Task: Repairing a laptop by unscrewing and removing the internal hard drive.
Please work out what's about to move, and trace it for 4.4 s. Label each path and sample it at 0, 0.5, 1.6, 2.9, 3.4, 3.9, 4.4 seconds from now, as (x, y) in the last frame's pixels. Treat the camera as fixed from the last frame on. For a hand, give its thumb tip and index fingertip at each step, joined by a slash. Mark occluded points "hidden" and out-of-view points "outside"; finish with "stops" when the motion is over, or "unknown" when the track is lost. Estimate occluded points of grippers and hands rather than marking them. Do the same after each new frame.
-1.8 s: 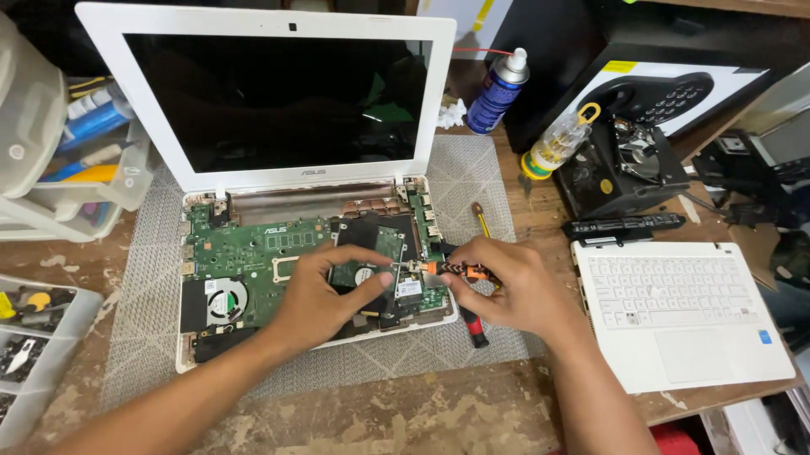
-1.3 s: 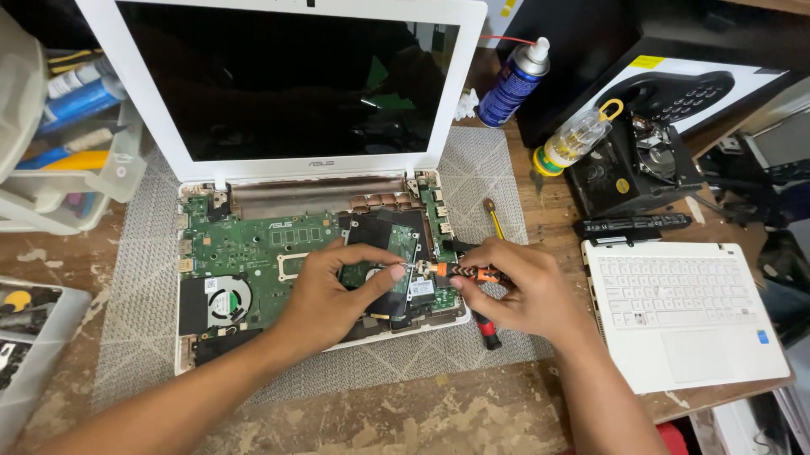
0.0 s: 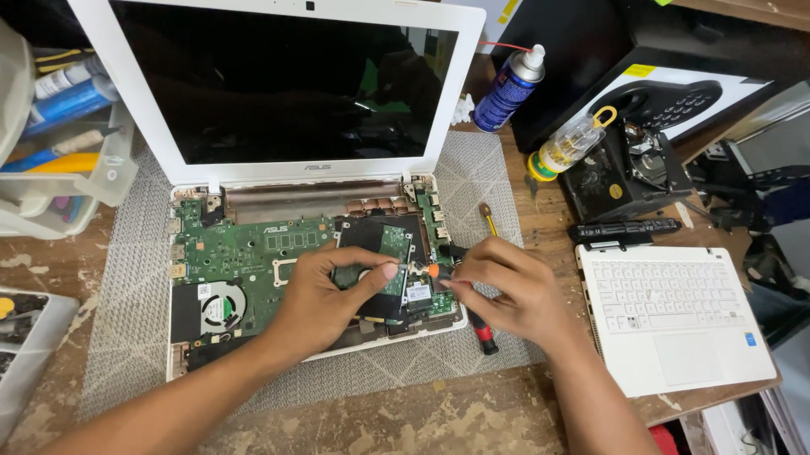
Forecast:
laptop hard drive with black cover flap: (377, 265) (376, 265) (340, 251) (337, 251) (339, 252) stops
orange and black screwdriver: (456, 273) (454, 270) (459, 303) (434, 299) (434, 298) (437, 298) (441, 300)
left hand: (393, 272)/(398, 261) (391, 270)/(394, 261) (381, 269)/(341, 181) (379, 266)/(335, 190) (379, 268)/(335, 193) stops
right hand: (450, 280)/(451, 283) (454, 273)/(455, 286) (446, 316)/(454, 298) (435, 305)/(435, 301) (431, 312)/(429, 292) (432, 314)/(433, 300) (431, 309)/(437, 307)

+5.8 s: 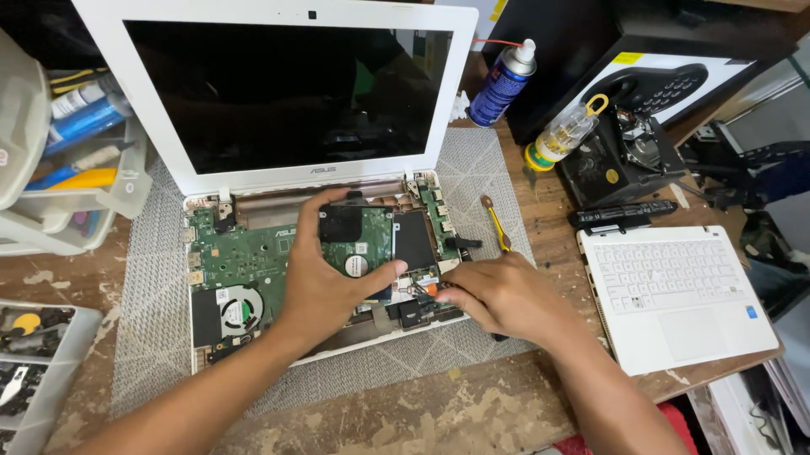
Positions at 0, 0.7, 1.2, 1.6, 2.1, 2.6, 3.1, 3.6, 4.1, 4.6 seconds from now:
orange and black screwdriver: (447, 291) (454, 305) (449, 299) (491, 279) (503, 246) hidden hidden hidden (481, 241) (481, 241)
red and black screwdriver: (504, 302) (504, 302) (504, 302) (504, 302) (504, 302) (504, 302) (504, 302) (511, 276) (495, 291) (487, 285)
left hand: (401, 265)/(349, 192) (404, 279)/(364, 205) (406, 271)/(356, 201) (405, 278)/(353, 200) (388, 272)/(339, 201) (390, 275)/(343, 202) (391, 276)/(344, 202) (395, 264)/(351, 198) (390, 262)/(346, 187) (392, 261)/(349, 187)
right hand: (440, 299)/(459, 298) (429, 315)/(452, 333) (438, 314)/(434, 304) (466, 284)/(459, 285) (485, 248)/(501, 249) (477, 241)/(475, 242) (477, 282)/(471, 264) (496, 277)/(486, 259) (481, 306)/(462, 286) (474, 294)/(464, 280)

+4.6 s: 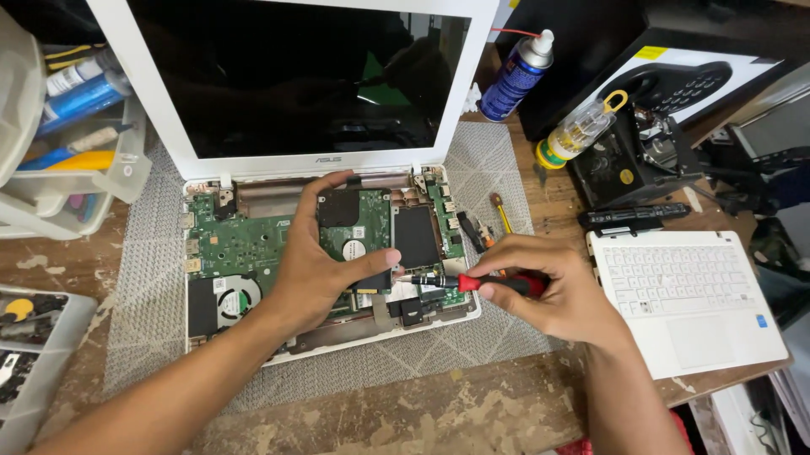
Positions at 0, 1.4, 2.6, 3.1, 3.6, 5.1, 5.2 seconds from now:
laptop hard drive with black cover flap: (353, 238) (339, 230) (349, 244) (354, 243) (354, 242) (356, 252) (356, 252)
red and black screwdriver: (494, 284) (454, 295) (490, 259) (489, 251) (485, 248) (480, 256) (480, 256)
left hand: (395, 255)/(353, 178) (378, 259)/(347, 176) (386, 270)/(360, 196) (389, 269)/(366, 196) (391, 265)/(365, 194) (388, 278)/(366, 210) (388, 278)/(367, 209)
right hand: (479, 293)/(469, 278) (442, 305)/(431, 298) (476, 271)/(472, 246) (476, 264)/(476, 252) (477, 258)/(484, 262) (468, 264)/(463, 248) (466, 264)/(460, 249)

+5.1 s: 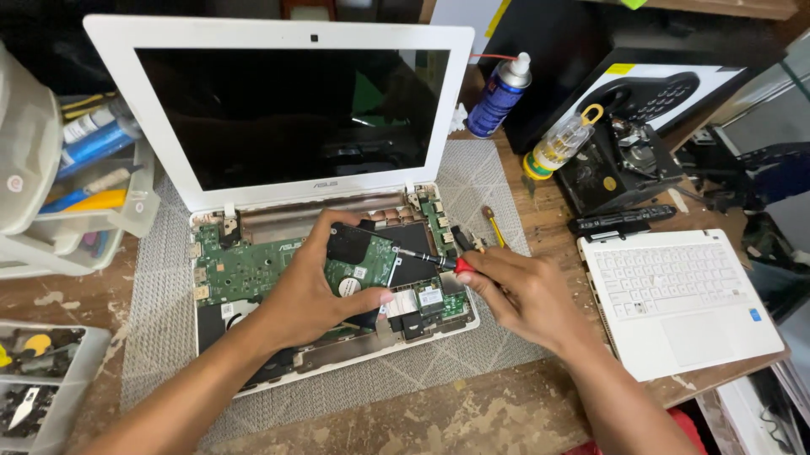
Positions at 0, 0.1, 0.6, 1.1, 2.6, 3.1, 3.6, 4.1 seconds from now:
laptop hard drive with black cover flap: (356, 272) (355, 272) (351, 262) (378, 294) (421, 322) (424, 300) (389, 292) (394, 304)
red and black screwdriver: (473, 269) (473, 269) (504, 240) (486, 259) (469, 273) stops
left hand: (387, 295)/(363, 232) (387, 295)/(364, 231) (385, 289)/(348, 217) (400, 295)/(382, 247) (429, 330)/(429, 304) (410, 313)/(413, 281) (356, 264)/(402, 250) (375, 285)/(407, 274)
right hand: (462, 277)/(457, 262) (460, 277)/(455, 263) (488, 242)/(487, 230) (479, 263)/(476, 252) (474, 268)/(444, 275) (463, 296)/(464, 286) (424, 324)/(433, 327) (421, 351)/(418, 311)

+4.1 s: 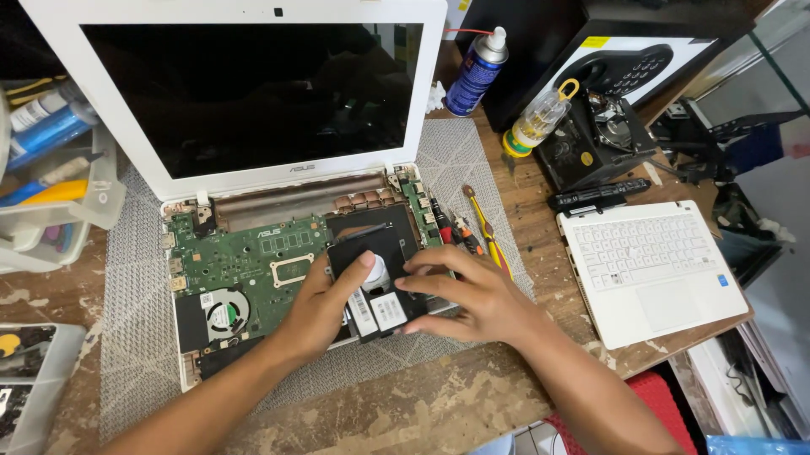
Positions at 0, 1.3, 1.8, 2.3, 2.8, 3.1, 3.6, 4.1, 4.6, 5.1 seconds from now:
laptop hard drive with black cover flap: (376, 284) (361, 287) (363, 289) (354, 298) (355, 297) (352, 303) (362, 280) (359, 279) stops
small black brush: hidden hidden hidden hidden (451, 205) (450, 184) (328, 286) (366, 243) (315, 277) (386, 231)
left hand: (356, 266)/(389, 254) (361, 248)/(394, 262) (360, 242)/(384, 245) (362, 234)/(379, 254) (374, 239)/(372, 245) (359, 240)/(372, 248) (329, 221)/(350, 229) (322, 219)/(344, 226) stops
right hand: (405, 329)/(400, 289) (481, 235)/(476, 230) (459, 245)/(448, 211) (448, 225)/(442, 203) (444, 213)/(449, 206) (455, 205)/(454, 191) (354, 296)/(330, 305) (379, 259)/(368, 263) (332, 302)/(324, 299) (402, 236)/(387, 239)

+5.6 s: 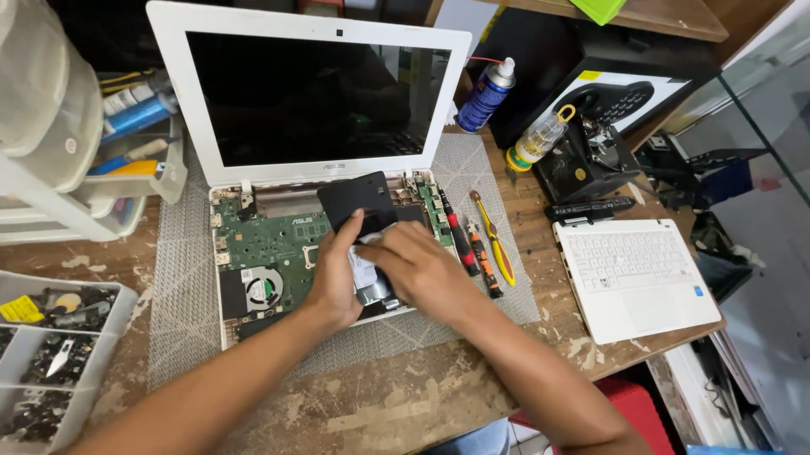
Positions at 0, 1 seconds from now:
small black brush: (359, 245) (398, 225)
right hand: (373, 255)/(361, 259) (414, 239)/(402, 228)

